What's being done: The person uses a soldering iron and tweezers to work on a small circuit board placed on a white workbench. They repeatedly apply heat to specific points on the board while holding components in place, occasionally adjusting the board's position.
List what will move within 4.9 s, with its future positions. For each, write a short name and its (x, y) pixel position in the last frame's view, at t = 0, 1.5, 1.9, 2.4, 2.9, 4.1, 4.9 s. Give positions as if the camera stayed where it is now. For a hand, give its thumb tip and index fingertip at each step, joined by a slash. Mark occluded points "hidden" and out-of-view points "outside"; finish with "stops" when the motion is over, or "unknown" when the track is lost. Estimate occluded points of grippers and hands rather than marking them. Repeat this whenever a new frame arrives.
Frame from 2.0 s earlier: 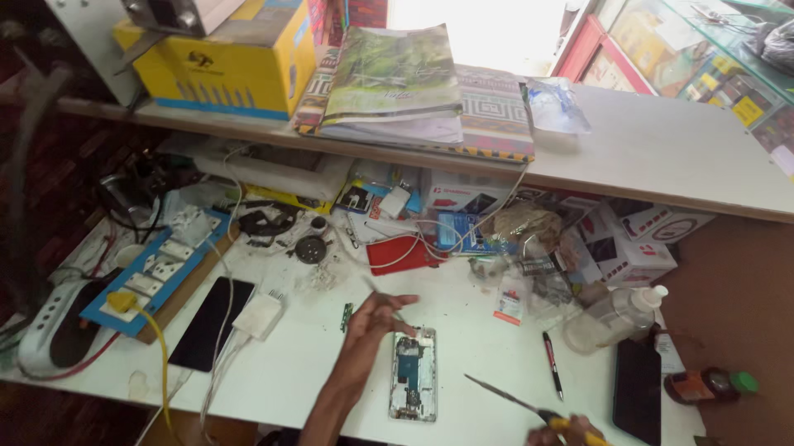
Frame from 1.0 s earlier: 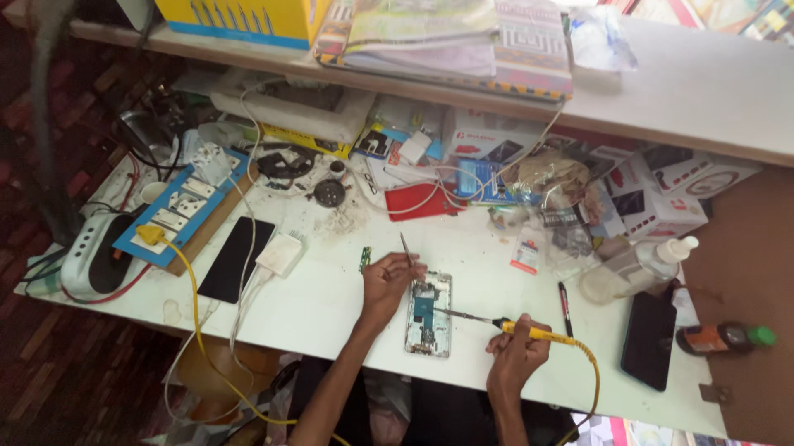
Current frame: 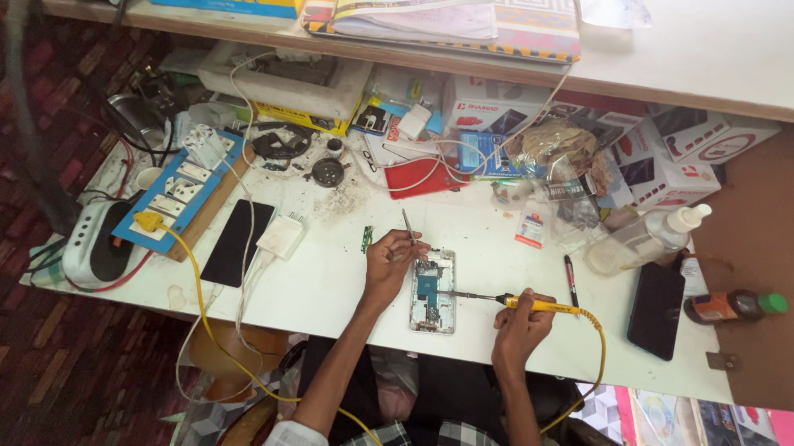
metal tweezers: (411, 232) (408, 229) (413, 235) (429, 250) (425, 242) (427, 240) (432, 235)
left hand: (420, 247)/(420, 236) (417, 245)/(418, 234) (425, 251)/(422, 240) (434, 264)/(436, 251) (431, 256)/(433, 251) (433, 257)/(433, 248) (435, 260)/(434, 234)

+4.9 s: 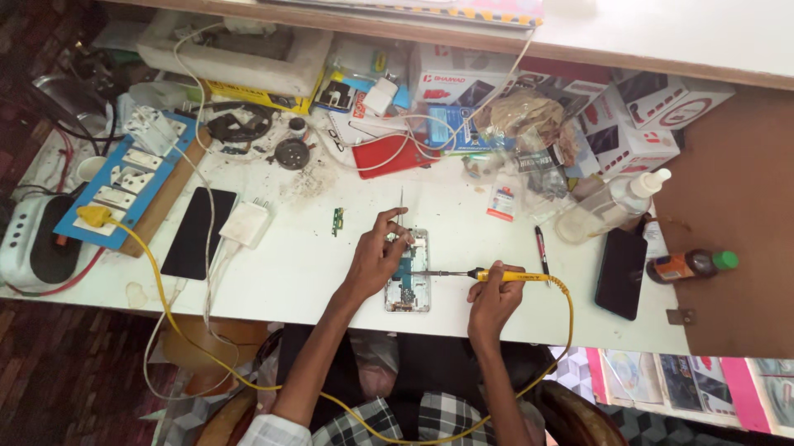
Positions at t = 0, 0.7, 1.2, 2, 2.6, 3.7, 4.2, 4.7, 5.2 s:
metal tweezers: (401, 213) (395, 220) (394, 219) (392, 226) (399, 235) (397, 238) (395, 235) (394, 232) (388, 232)
left hand: (405, 239)/(402, 212) (398, 225)/(402, 217) (397, 223)/(405, 218) (394, 233)/(399, 224) (400, 241)/(406, 238) (396, 240)/(404, 237) stops

